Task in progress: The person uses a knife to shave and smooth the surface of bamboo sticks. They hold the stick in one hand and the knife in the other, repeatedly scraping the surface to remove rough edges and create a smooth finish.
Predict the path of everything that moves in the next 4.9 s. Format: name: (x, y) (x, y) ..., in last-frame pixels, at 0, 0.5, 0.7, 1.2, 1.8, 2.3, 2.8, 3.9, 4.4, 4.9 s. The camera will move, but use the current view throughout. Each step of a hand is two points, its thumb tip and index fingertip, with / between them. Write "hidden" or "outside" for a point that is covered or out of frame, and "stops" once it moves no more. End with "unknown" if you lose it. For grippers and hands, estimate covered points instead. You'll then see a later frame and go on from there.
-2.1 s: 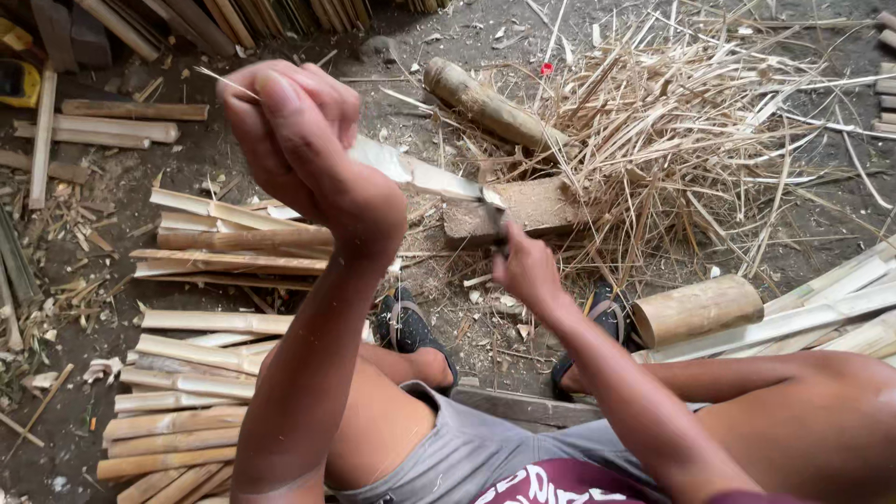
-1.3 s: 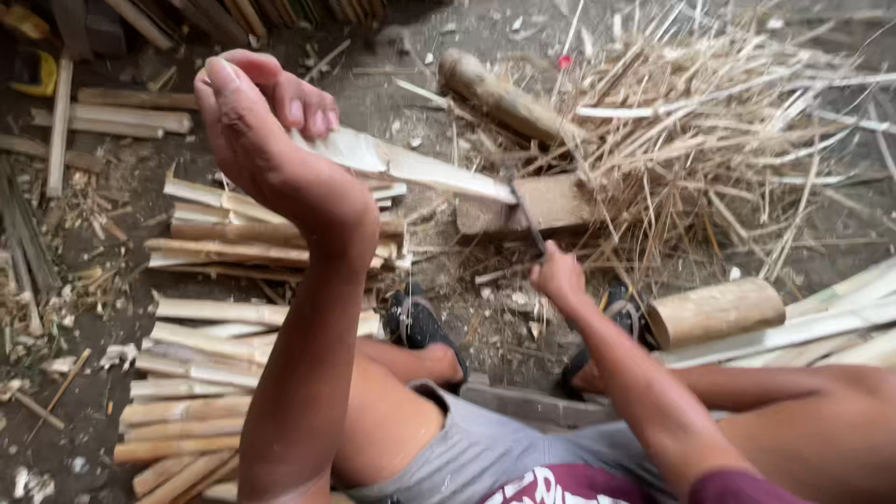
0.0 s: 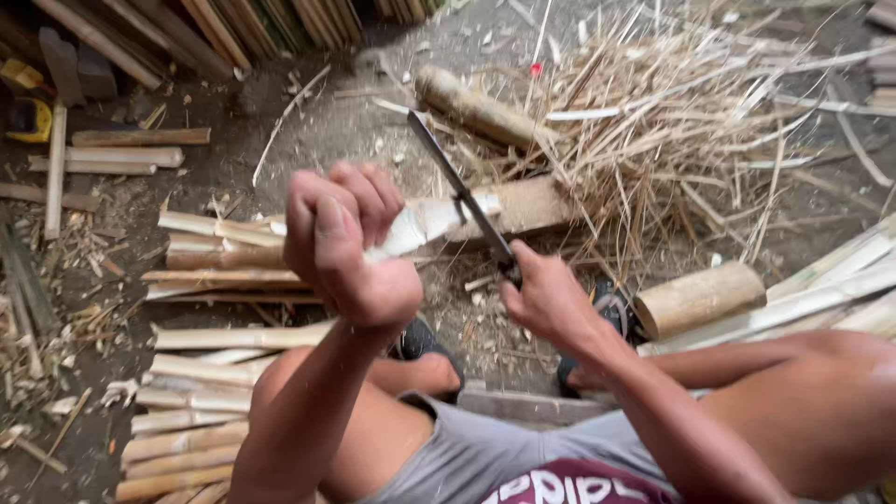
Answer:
long dark knife: (469, 200) (455, 199) (507, 225) (512, 229) (459, 205) (510, 214) (524, 229) (520, 227) (463, 187) (517, 225)
pale split bamboo slat: (417, 224) (381, 206) (383, 207) (343, 178) (422, 213) (372, 200) (346, 199) (335, 187) (393, 164) (359, 157)
left hand: (333, 191)/(354, 217) (273, 174)/(303, 204) (249, 163)/(280, 191) (148, 118)/(248, 110) (298, 179)/(364, 211) (201, 154)/(288, 188) (161, 142)/(245, 162) (166, 122)/(243, 132) (368, 139)/(333, 143) (311, 111)/(287, 112)
right hand: (503, 285)/(510, 272) (504, 279)/(509, 250) (508, 261)/(511, 251) (523, 271)/(534, 255) (509, 307)/(522, 295) (526, 268)/(527, 250) (538, 268)/(541, 255) (532, 269)/(542, 253) (503, 276)/(506, 260) (536, 277)/(543, 257)

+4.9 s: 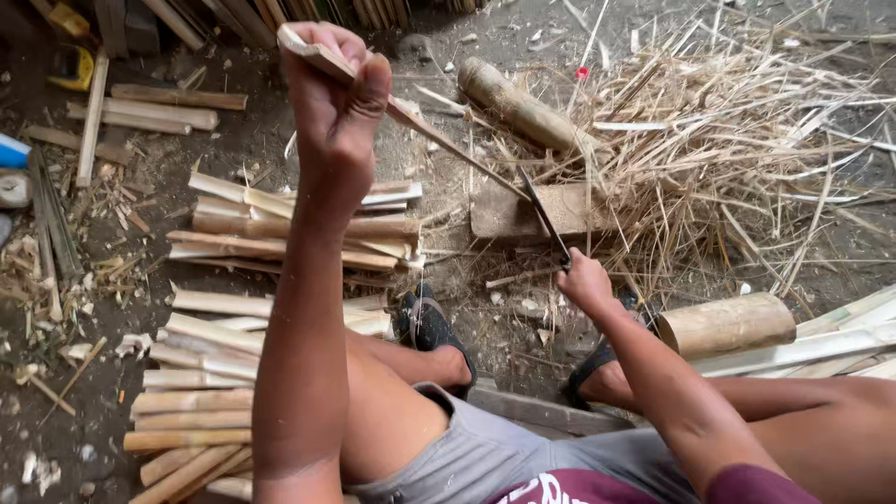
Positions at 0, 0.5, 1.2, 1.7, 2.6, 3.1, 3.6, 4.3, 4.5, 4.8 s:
long dark knife: (546, 220) (513, 174) (520, 205) (568, 234) (500, 199) (467, 176) (456, 170) (506, 213) (422, 171) (490, 213)
pale split bamboo slat: (417, 126) (458, 140) (405, 120) (524, 309) (416, 146) (401, 147) (391, 163) (378, 167) (377, 173) (378, 190)
left hand: (378, 72)/(352, 71) (451, 82)/(407, 81) (363, 58)/(343, 65) (509, 200)/(512, 219) (324, 64)/(356, 72) (281, 67)/(334, 95) (281, 74)/(330, 108) (261, 81)/(321, 138) (274, 98)/(323, 158) (258, 99)/(298, 144)
right hand: (559, 275)/(568, 255) (528, 266)/(528, 246) (541, 269)/(546, 257) (575, 273)/(580, 269) (527, 276)/(532, 265) (514, 266)/(523, 253) (498, 279)/(510, 269) (517, 271)/(524, 255) (482, 272)/(488, 256) (503, 271)/(511, 257)

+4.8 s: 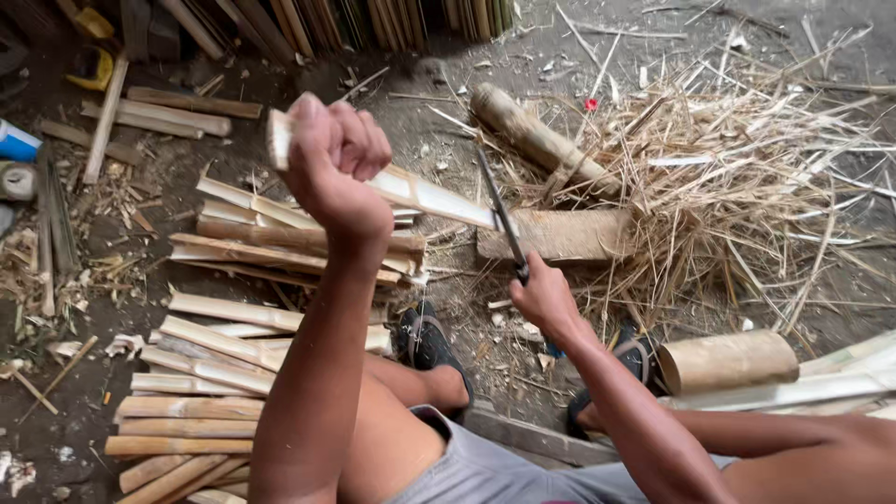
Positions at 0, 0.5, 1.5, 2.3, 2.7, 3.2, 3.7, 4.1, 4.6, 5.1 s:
long dark knife: (504, 217) (537, 221) (552, 223) (540, 226) (544, 209) (551, 222) (348, 206) (278, 238) (291, 200) (352, 118)
pale split bamboo slat: (406, 189) (415, 166) (431, 149) (429, 132) (432, 122) (422, 95) (228, 246) (248, 285) (254, 335) (254, 335)
wide split bamboo slat: (283, 256) (283, 256) (283, 256) (283, 256) (283, 256) (283, 256) (283, 256) (283, 256) (283, 256) (211, 200)
left hand: (295, 90)/(329, 137) (297, 110)/(376, 117) (357, 38)/(378, 95) (385, 68)/(385, 73) (353, 23)/(348, 38) (479, 110)/(462, 120) (208, 208)/(200, 218) (262, 279)/(235, 285) (307, 233)/(304, 214) (274, 178)/(268, 171)
right hand: (514, 277)/(523, 262) (548, 284)/(556, 272) (555, 272)/(566, 263) (552, 295)/(562, 281) (545, 273)/(554, 255) (554, 274)/(560, 259) (395, 270)/(397, 259) (318, 271)/(329, 259) (327, 244)/(337, 237) (366, 225)/(370, 211)

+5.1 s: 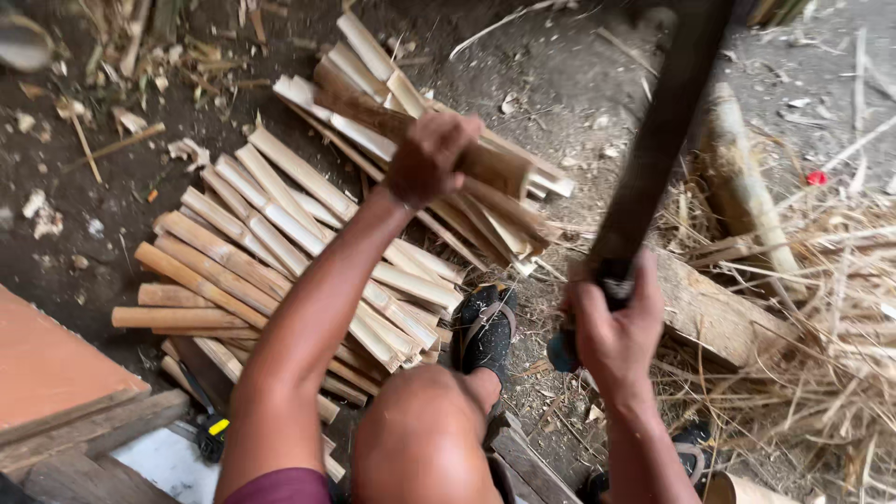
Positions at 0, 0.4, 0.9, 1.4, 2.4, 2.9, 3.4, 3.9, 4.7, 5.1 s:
long dark knife: (651, 154) (709, 272) (726, 307) (657, 362) (746, 310) (709, 292) (697, 273) (670, 298) (730, 287) (694, 293)
wide split bamboo slat: (427, 140) outside outside hidden hidden hidden hidden outside hidden outside
left hand: (479, 135)/(480, 124) outside outside outside outside outside outside (859, 250)/(884, 279) outside outside/(872, 358)
right hand: (575, 274)/(586, 260) (658, 361)/(675, 360) (678, 393)/(682, 393) (642, 384)/(657, 374) (699, 420)/(723, 412) (678, 387)/(696, 370) (658, 369)/(683, 359) (642, 373)/(652, 362) (675, 400)/(690, 386) (666, 372)/(684, 358)

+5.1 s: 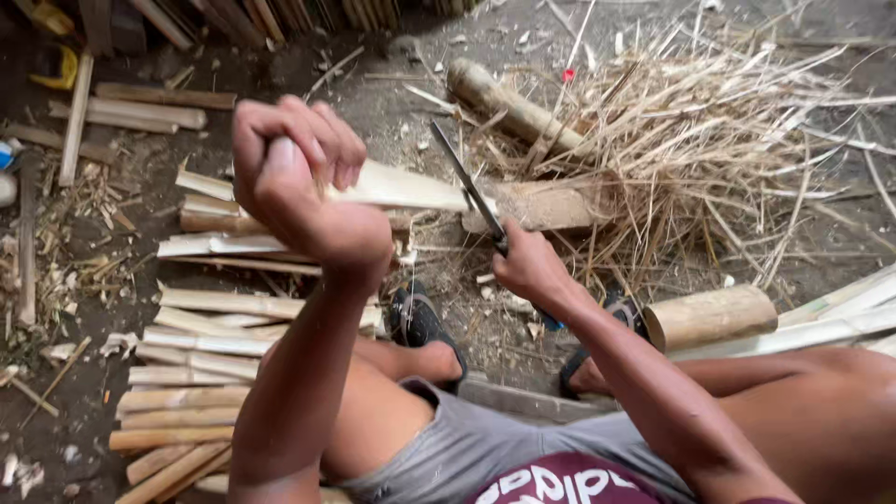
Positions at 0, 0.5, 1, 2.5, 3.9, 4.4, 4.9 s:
long dark knife: (470, 189) (481, 194) (519, 227) (463, 186) (507, 217) (523, 234) (476, 200)
wide split bamboo slat: (385, 185) (374, 180) (349, 150) (360, 163) (339, 174) (347, 153) (383, 150)
left hand: (282, 133)/(307, 151) (242, 115)/(263, 136) (185, 97)/(288, 102) (193, 101)/(275, 133) (184, 85)/(246, 112) (275, 104)/(298, 103) (370, 103)/(354, 85)
right hand: (498, 254)/(504, 235) (504, 260)/(511, 236) (535, 278)/(538, 253) (515, 281)/(507, 241) (515, 266)/(516, 235) (531, 280)/(534, 266) (504, 280)/(509, 271)

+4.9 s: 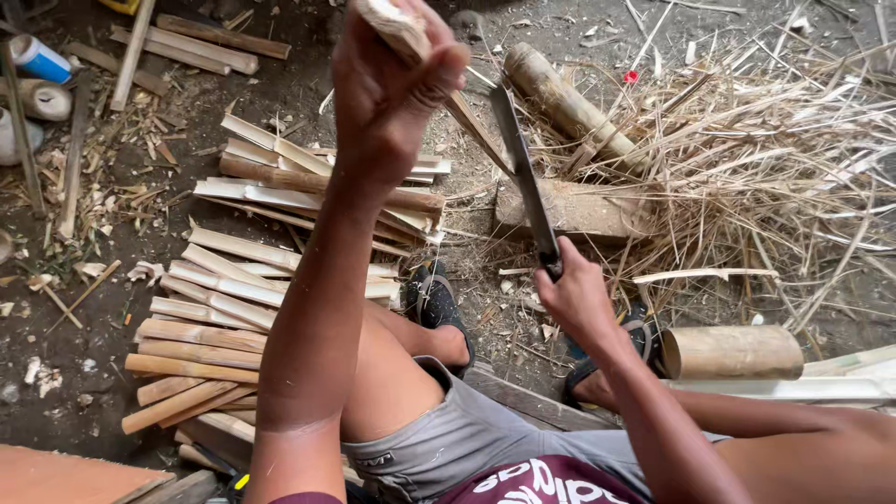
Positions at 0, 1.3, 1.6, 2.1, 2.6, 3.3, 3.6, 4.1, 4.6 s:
long dark knife: (526, 182) (537, 163) (522, 165) (558, 208) (583, 221) (570, 208) (481, 160) (508, 201) (490, 188)
wide split bamboo slat: (459, 109) (489, 120) (462, 106) (456, 101) (500, 298) (424, 119) (426, 128) (433, 123) (408, 110)
left hand: (457, 56)/(441, 36) (478, 49)/(444, 11) (437, 12)/outside (412, 20)/(400, 18) (548, 204)/(540, 200) (386, 36)/(399, 62) (362, 65)/(386, 75) (381, 71)/(350, 46) (341, 30)/outside
right hand: (542, 268)/(548, 259) (540, 257)/(547, 252) (541, 259)/(548, 257) (559, 262)/(571, 251) (584, 272)/(591, 271) (575, 277)/(584, 266) (513, 261)/(522, 253) (530, 252)/(541, 241) (527, 262)/(534, 250)

